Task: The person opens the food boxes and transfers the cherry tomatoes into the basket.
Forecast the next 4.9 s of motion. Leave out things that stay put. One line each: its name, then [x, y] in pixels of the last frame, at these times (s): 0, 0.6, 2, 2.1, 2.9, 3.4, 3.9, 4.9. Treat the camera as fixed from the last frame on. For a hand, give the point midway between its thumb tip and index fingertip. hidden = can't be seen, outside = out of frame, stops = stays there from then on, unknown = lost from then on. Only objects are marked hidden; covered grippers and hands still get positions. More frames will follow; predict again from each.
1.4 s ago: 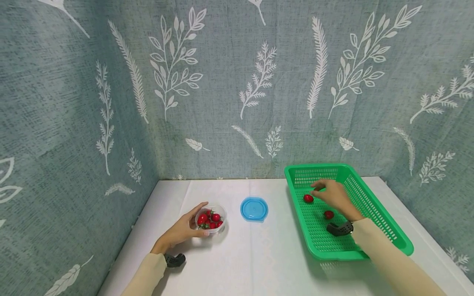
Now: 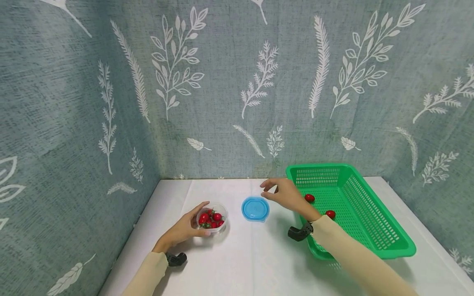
right hand: [255, 191] [234, 200] [206, 217] [205, 218] [201, 221] [201, 221] [203, 226] [208, 226]

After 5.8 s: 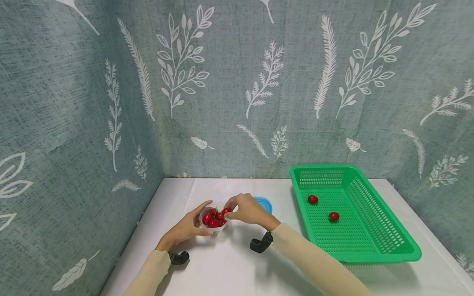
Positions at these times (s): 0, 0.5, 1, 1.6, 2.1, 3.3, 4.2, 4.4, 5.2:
small oval red cherry tomato: [225, 212] [234, 203] [245, 200] [263, 193] [278, 190] [304, 185] [322, 189] [324, 189] [330, 194]
right hand: [219, 213] [227, 204] [237, 201] [255, 195] [270, 193] [296, 186] [313, 188] [316, 189] [322, 194]

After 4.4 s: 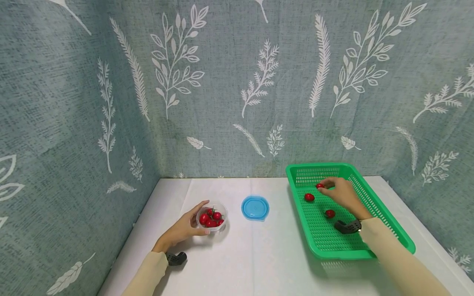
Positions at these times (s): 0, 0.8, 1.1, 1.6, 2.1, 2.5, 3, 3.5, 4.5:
small oval red cherry tomato: [320, 187] [326, 192] [339, 206] stops
right hand: [312, 187] [318, 192] [316, 190] [299, 185] [279, 187] [262, 187] [243, 193] [225, 203] [208, 220]

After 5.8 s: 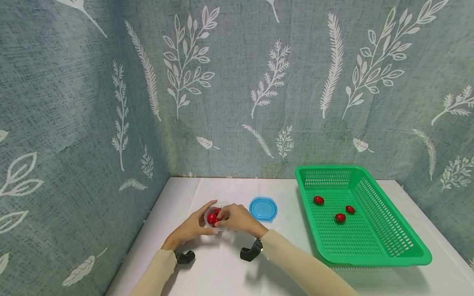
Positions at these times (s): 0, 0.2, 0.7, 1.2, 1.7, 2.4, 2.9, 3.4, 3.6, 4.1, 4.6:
small red cherry tomato: hidden hidden [221, 218] [228, 208] [232, 205] [250, 200] [265, 196] [279, 193] [286, 192] [303, 191] [316, 191]
right hand: [211, 223] [212, 222] [213, 221] [219, 209] [224, 205] [243, 201] [256, 197] [271, 195] [278, 195] [294, 193] [307, 191]

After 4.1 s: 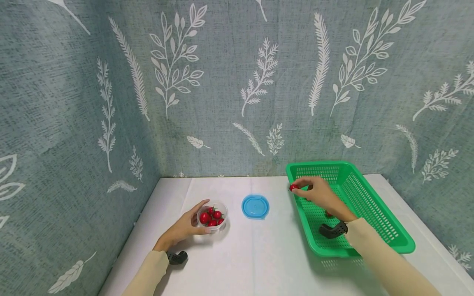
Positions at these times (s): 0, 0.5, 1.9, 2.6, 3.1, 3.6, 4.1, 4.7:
small red cherry tomato: [294, 187] [307, 187] [312, 205] stops
right hand: [285, 189] [298, 188] [312, 195] [299, 190] [281, 189] [262, 193] [242, 200] [222, 208]

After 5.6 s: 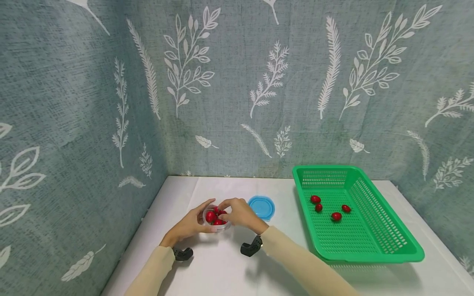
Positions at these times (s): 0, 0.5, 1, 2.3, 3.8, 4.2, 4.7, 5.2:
large red cherry tomato: [211, 216] [211, 216] [212, 218] [214, 218] [229, 203] [239, 199] [252, 195] [267, 194]
right hand: [213, 212] [210, 215] [206, 220] [206, 221] [222, 204] [231, 199] [245, 196] [260, 194]

